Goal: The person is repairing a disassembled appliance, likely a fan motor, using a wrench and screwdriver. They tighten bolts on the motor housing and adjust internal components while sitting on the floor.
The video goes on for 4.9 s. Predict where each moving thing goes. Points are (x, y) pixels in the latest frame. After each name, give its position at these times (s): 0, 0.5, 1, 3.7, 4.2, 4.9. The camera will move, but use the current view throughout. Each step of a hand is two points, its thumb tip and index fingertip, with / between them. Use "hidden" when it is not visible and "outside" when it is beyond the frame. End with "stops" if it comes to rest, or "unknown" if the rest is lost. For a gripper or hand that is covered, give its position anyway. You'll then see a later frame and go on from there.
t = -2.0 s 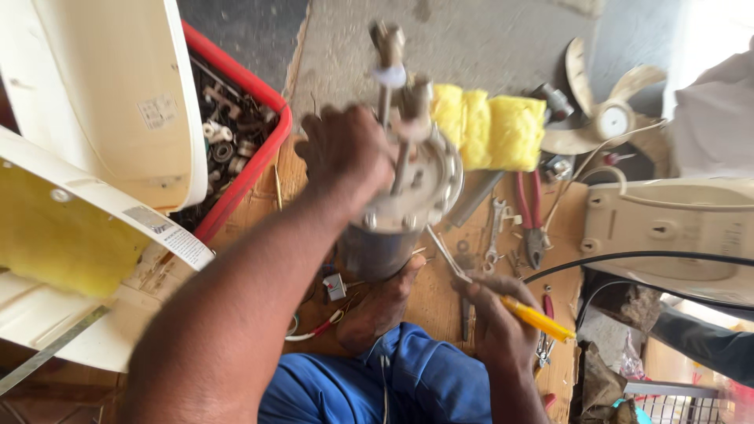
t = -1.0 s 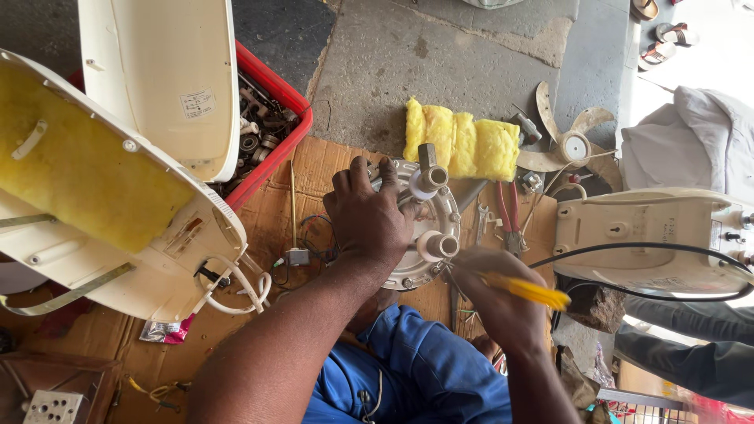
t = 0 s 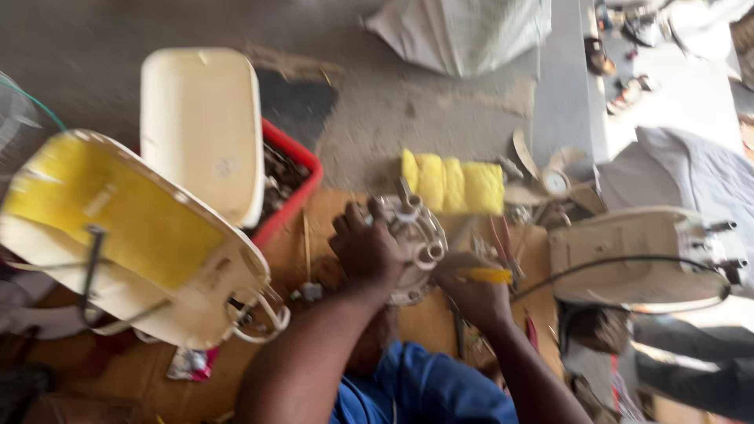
steel heater tank with bolted flange and pipes: (403, 251) (410, 254) (407, 255) hidden hidden (382, 208)
yellow-handled screwdriver: (481, 276) (499, 283) (537, 308) (435, 268) (424, 256) (490, 292)
right hand: (441, 276)/(442, 267) (447, 279)/(450, 265) (499, 297)/(499, 288) (424, 278)/(428, 264) (409, 265)/(416, 251) (463, 287)/(461, 281)

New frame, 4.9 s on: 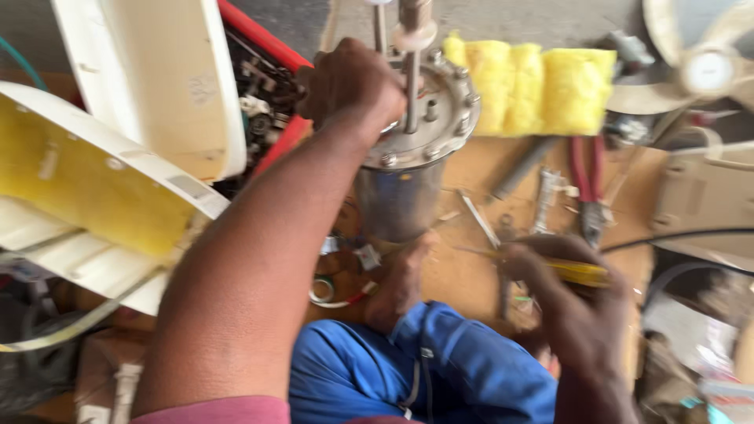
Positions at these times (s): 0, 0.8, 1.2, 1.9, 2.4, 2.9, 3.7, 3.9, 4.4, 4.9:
steel heater tank with bolted flange and pipes: (408, 135) (390, 215) (403, 219) (415, 212) (418, 208) (415, 210) (415, 212) (414, 214) (402, 232) (400, 236)
silver open-ended wrench: hidden hidden hidden (486, 296) (438, 291) (491, 291) (482, 271) (480, 273) (431, 305) (460, 306)
left hand: (420, 89)/(376, 71) (406, 197)/(370, 172) (419, 197)/(375, 173) (430, 185)/(386, 144) (434, 184)/(382, 139) (433, 197)/(398, 141) (436, 200)/(401, 146) (437, 200)/(401, 148) (454, 240)/(412, 149) (430, 218)/(396, 158)
right hand: (514, 258)/(512, 245) (557, 418)/(554, 409) (536, 267)/(542, 268) (492, 323)/(477, 317) (438, 304)/(427, 305) (500, 315)/(482, 308) (492, 289)/(481, 275) (489, 284)/(476, 274) (428, 322)/(408, 312) (457, 326)/(450, 332)

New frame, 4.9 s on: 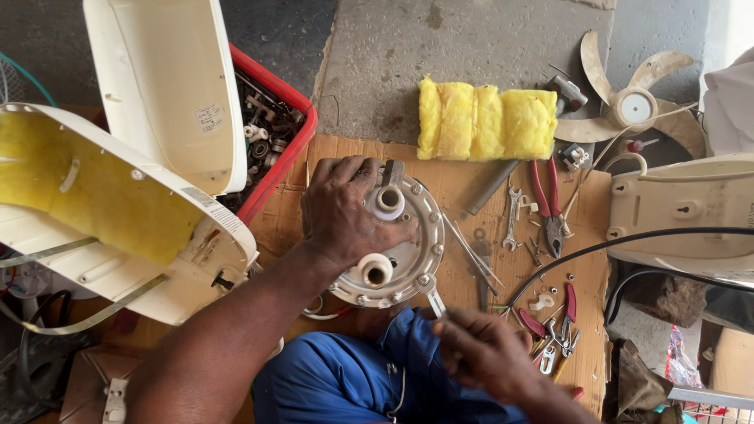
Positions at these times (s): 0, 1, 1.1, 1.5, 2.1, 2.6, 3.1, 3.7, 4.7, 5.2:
steel heater tank with bolted flange and pipes: (383, 241) (382, 230) (381, 232) (378, 228) (379, 227) (381, 222) (380, 223) (380, 228) (380, 220) (379, 227)
silver open-ended wrench: (438, 309) (451, 236) (451, 238) (467, 216) (443, 216) (508, 263) (418, 294) (411, 291) (476, 261) (412, 304)
left hand: (408, 225)/(379, 174) (401, 199)/(350, 180) (402, 202)/(350, 180) (399, 202)/(350, 178) (398, 206)/(345, 157) (403, 204)/(352, 151) (402, 202)/(351, 153) (402, 204)/(346, 159) (403, 201)/(359, 152) (408, 215)/(372, 149)
right hand: (436, 326)/(430, 335) (504, 233)/(495, 241) (498, 222)/(501, 234) (485, 177)/(488, 176) (439, 179)/(443, 172) (530, 274)/(517, 262) (416, 299)/(410, 296) (406, 290)/(401, 290) (499, 276)/(490, 283) (408, 312)/(402, 317)

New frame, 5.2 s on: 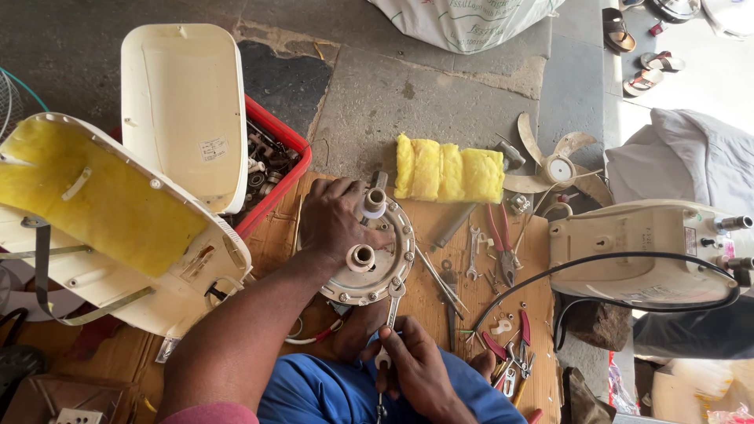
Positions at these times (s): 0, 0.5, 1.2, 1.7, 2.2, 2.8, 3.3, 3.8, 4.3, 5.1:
steel heater tank with bolted flange and pipes: (363, 250) (363, 256) (361, 254) (363, 245) (361, 233) (361, 235) (355, 232) (359, 237) (354, 243) (360, 232)
silver open-ended wrench: (390, 323) (391, 326) (414, 256) (501, 237) (454, 270) (399, 308) (352, 315) (351, 322) (406, 295) (477, 298)
left hand: (389, 240)/(360, 183) (388, 245)/(360, 195) (380, 237)/(349, 196) (396, 241)/(376, 176) (339, 241)/(332, 238) (352, 234)/(374, 229) (332, 230)/(289, 218) (364, 231)/(318, 198) (351, 241)/(313, 209) (332, 285)/(336, 279)
right hand: (387, 329)/(380, 336) (389, 333)/(375, 343) (428, 230)/(428, 223) (515, 261)/(513, 261) unknown

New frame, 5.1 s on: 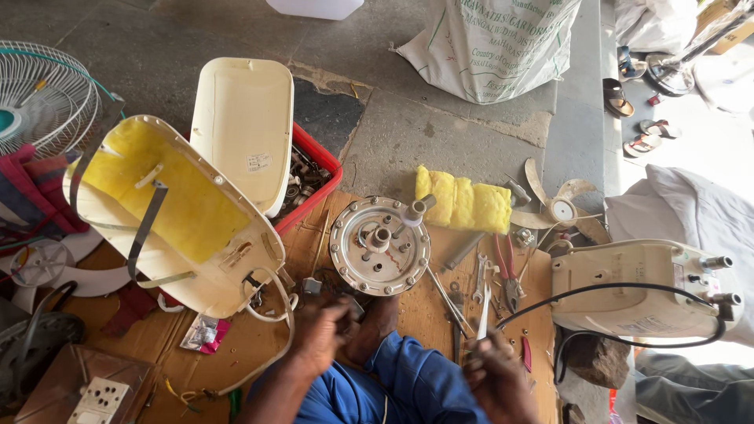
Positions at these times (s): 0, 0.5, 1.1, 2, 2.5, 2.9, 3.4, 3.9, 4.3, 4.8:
silver open-ended wrench: (483, 318) (391, 321) (377, 321) (445, 286) (403, 282) (401, 286) (396, 288) (462, 303) (556, 305) (430, 336)
left hand: (349, 292)/(353, 288) (393, 282)/(402, 287) (392, 282)/(404, 291) (391, 283)/(397, 279) (391, 274)/(393, 266) (394, 271)/(394, 265) (392, 273)/(395, 265) (395, 261)/(394, 253) (393, 270)/(392, 260) (392, 267)/(392, 255)
right hand: (482, 344)/(475, 325) (385, 338)/(379, 340) (370, 332)/(366, 330) (458, 247)/(446, 249) (393, 287)/(398, 282) (396, 286)/(393, 274) (391, 294)/(385, 281) (463, 260)/(452, 258) (557, 324)/(551, 310) (434, 350)/(433, 335)

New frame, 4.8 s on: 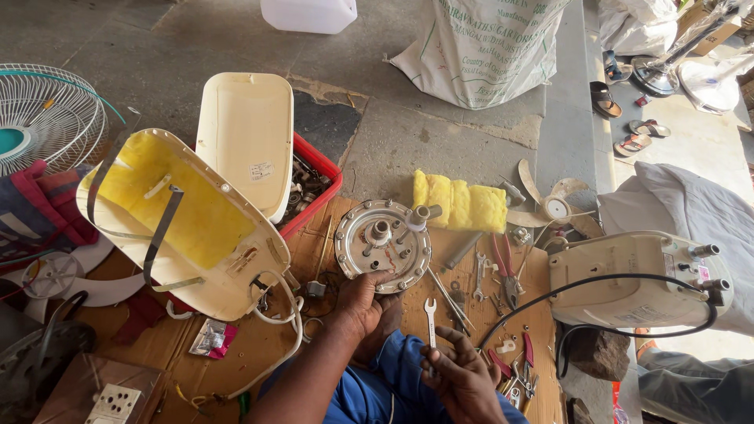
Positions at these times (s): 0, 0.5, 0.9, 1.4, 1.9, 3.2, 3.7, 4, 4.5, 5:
silver open-ended wrench: (432, 332) (387, 317) (384, 320) (352, 348) (377, 330) (387, 329) (408, 284) (419, 299) (435, 323) (373, 311)
left hand: (393, 266)/(392, 254) (398, 265)/(397, 254) (392, 269)/(384, 270) (433, 219)/(386, 189) (449, 233)/(420, 210) (418, 204)/(403, 220) (419, 207)/(405, 223) (420, 204)/(403, 221) (437, 197)/(409, 218) (435, 198)/(408, 217)
right hand: (437, 346)/(435, 331) (383, 325)/(380, 320) (390, 315)/(377, 312) (358, 316)/(345, 312) (376, 327)/(363, 333) (389, 329)/(379, 333) (426, 266)/(426, 263) (406, 238)/(410, 232) (435, 342)/(430, 339) (361, 320)/(358, 319)

